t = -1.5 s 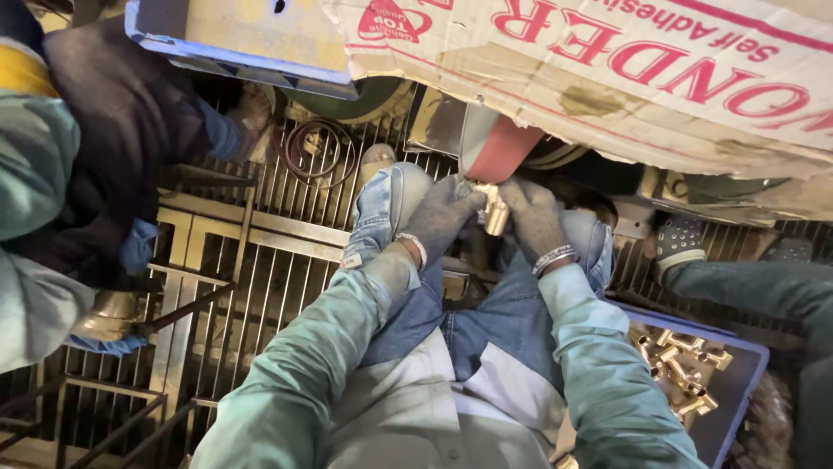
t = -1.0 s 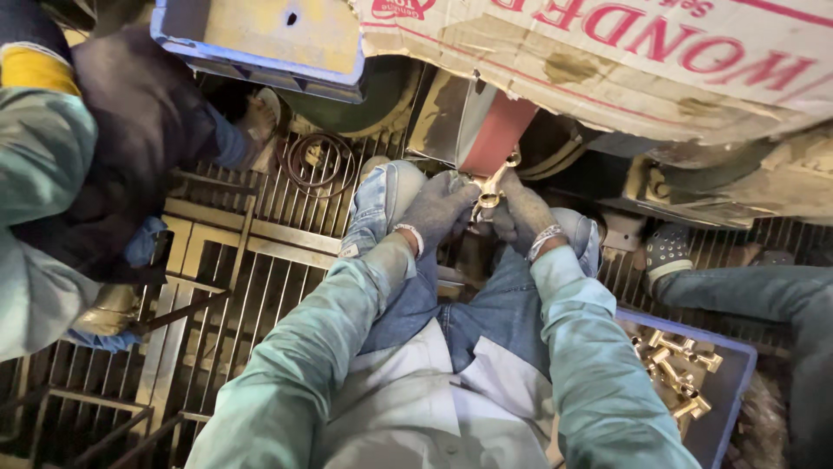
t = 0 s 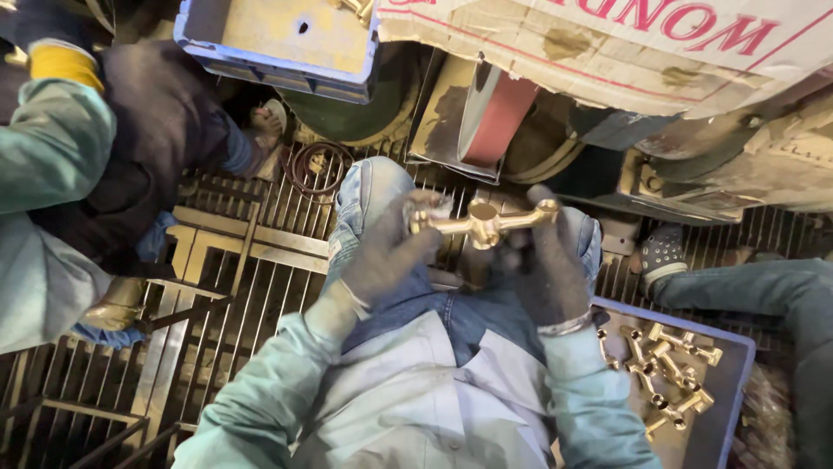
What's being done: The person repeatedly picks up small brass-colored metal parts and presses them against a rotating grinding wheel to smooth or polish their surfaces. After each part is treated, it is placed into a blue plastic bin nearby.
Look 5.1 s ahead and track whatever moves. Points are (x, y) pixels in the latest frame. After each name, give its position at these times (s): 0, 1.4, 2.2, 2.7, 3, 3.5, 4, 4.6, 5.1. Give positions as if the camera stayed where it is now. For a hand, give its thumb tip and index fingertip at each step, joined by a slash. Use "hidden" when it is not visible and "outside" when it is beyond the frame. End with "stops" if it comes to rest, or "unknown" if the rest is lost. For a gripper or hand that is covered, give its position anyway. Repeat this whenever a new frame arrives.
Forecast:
brass faucet body: (483, 224) (446, 151) (434, 204) (480, 200) (478, 193) (473, 172) (469, 171) stops
left hand: (434, 237)/(437, 202) (422, 133)/(423, 145) (421, 156)/(437, 139) (442, 208)/(444, 160) (445, 189)/(441, 160) (446, 161)/(445, 160) (443, 160)/(441, 155) (436, 166)/(435, 160) (439, 160)/(437, 155)
right hand: (547, 217)/(528, 194) (480, 173)/(471, 172) (457, 258)/(458, 256) (507, 211)/(507, 197) (509, 203)/(504, 201) (499, 178)/(497, 187) (498, 176)/(493, 178) stops

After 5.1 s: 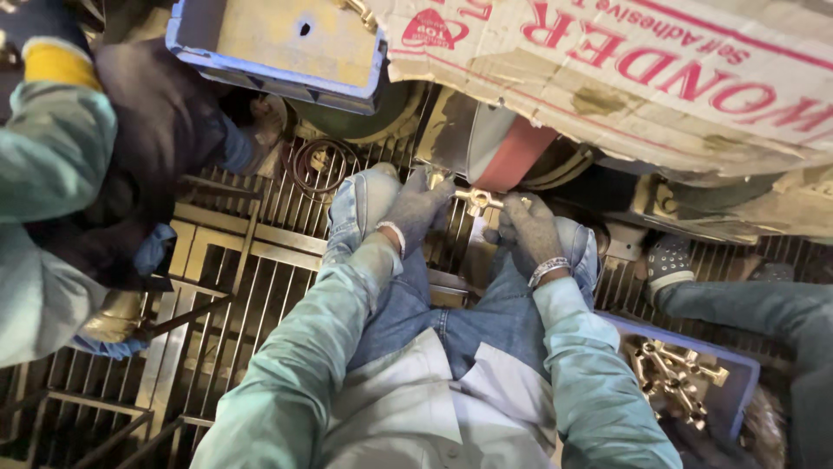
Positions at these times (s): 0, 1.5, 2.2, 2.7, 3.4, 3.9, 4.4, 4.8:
brass faucet body: (479, 199) (316, 19) stops
brass faucet body: (685, 428) (685, 428) (679, 430) (683, 450) (500, 253) (511, 212) (506, 209) (511, 216)
left hand: (451, 182)/(449, 174) (457, 224)/(462, 233) (464, 209)/(469, 220) (470, 214)/(475, 229) (486, 251)/(482, 264) (473, 190)/(476, 208) (457, 170)/(472, 184) (464, 176)/(487, 192)
right hand: (507, 198)/(503, 197) (647, 306)/(692, 285) (667, 423)/(732, 446) (686, 436)/(698, 438) (527, 299)/(555, 250) (573, 233)/(549, 221) (558, 215)/(544, 207) (542, 222)/(547, 216)

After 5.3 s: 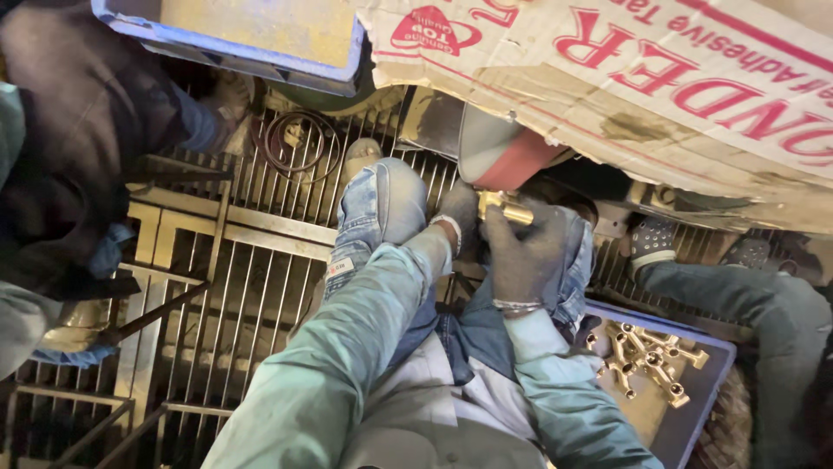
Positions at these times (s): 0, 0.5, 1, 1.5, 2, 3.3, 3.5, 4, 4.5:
brass faucet body: (496, 206) (494, 235) (456, 196) (456, 192) (452, 191) (494, 202) (493, 200) (490, 191) (495, 201)
left hand: (484, 158)/(514, 162) (440, 210)/(442, 222) (406, 181)/(413, 185) (418, 192)/(417, 191) (444, 199)/(420, 191) (444, 158)/(457, 174) (444, 160)/(454, 171) (439, 144)/(453, 167) (445, 161)/(450, 178)
right hand: (490, 207)/(518, 204) (554, 243)/(533, 233) (511, 198)/(497, 193) (484, 194)/(473, 177) (435, 213)/(446, 207) (535, 205)/(523, 200) (536, 199)/(526, 200) (509, 192)/(506, 176) (540, 186)/(526, 189)

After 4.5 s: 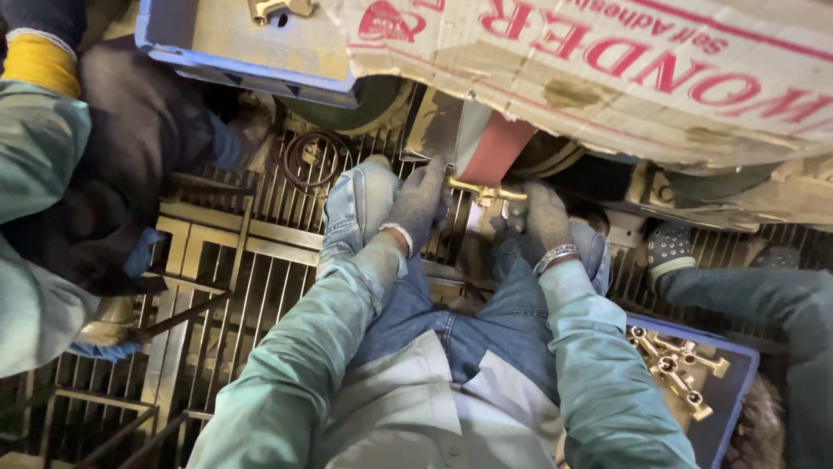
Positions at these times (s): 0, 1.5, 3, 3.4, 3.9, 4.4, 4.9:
brass faucet body: (487, 194) (450, 185) (446, 184) (491, 258) (485, 238) (484, 195) (487, 193)
left hand: (440, 159)/(447, 177) (415, 178)/(410, 165) (399, 155)/(412, 166) (430, 224)/(431, 210) (441, 207)/(441, 215) (443, 151)/(460, 171) (440, 157)/(456, 173)
right hand: (534, 183)/(521, 187) (492, 170)/(467, 176) (503, 182)/(488, 191) (454, 279)/(458, 257) (549, 244)/(519, 238) (530, 202)/(517, 199) (532, 184)/(521, 195)

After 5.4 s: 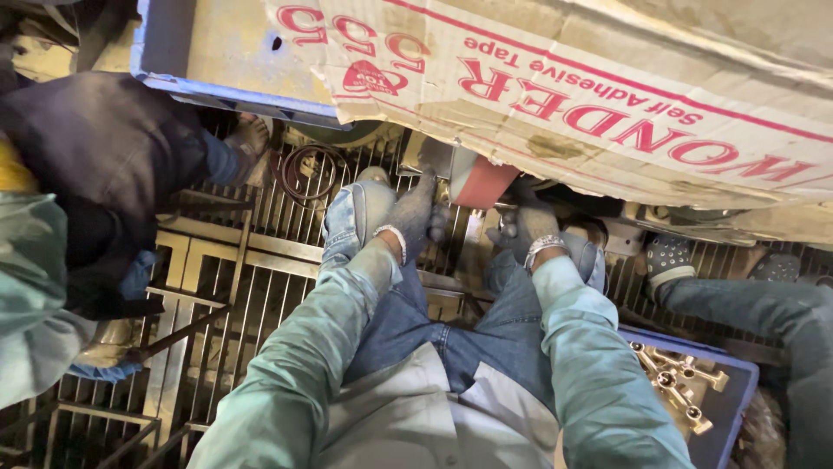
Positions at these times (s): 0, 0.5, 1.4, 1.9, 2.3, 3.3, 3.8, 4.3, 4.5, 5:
brass faucet body: (485, 219) (489, 221) (442, 215) (445, 209) (443, 205) (441, 214) (482, 300) (486, 222) (479, 221) (483, 229)
left hand: (431, 164)/(447, 192) (443, 202)/(440, 192) (399, 213)/(398, 218) (410, 204)/(404, 189) (403, 188)/(405, 195) (400, 182)/(405, 194) (436, 294)/(441, 261) (470, 233)/(467, 230) (469, 222)/(468, 219) (472, 222)/(470, 213)
right hand: (494, 225)/(501, 185) (540, 206)/(515, 206) (498, 200)/(467, 217) (479, 188)/(455, 199) (472, 226)/(462, 206) (491, 223)/(482, 219) (471, 321)/(482, 281) (483, 238)/(497, 207) (480, 228)/(486, 206) (496, 206)/(483, 223)

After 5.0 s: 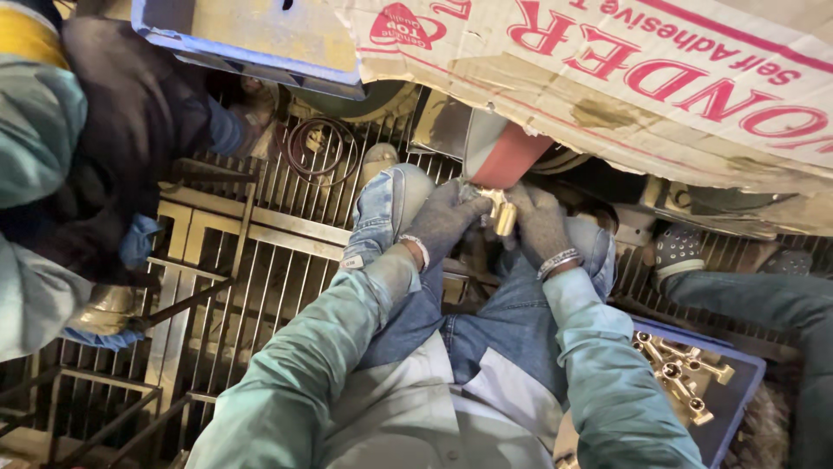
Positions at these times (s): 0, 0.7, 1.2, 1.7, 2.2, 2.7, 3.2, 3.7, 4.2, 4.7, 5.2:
brass faucet body: (500, 208) (511, 262) (498, 254) (483, 199) (480, 194) (476, 194) (472, 192) (477, 237) (365, 108) (322, 29) hidden
left hand: (489, 200)/(486, 191) (484, 251)/(492, 223) (453, 209)/(455, 226) (442, 156)/(449, 182) (441, 148)/(447, 173) (436, 150)/(443, 175) (429, 154)/(438, 185) (439, 195)/(441, 196) (304, 90)/(321, 104) (366, 109)/(384, 123) (423, 194)/(435, 205)
right hand: (515, 185)/(499, 202) (545, 230)/(509, 232) (587, 250)/(537, 249) (518, 193)/(512, 202) (512, 184)/(505, 191) (507, 183)/(504, 189) (503, 181)/(504, 186) (492, 267)/(495, 247) (485, 260)/(485, 240) (531, 253)/(531, 235) (653, 373)/(694, 382)

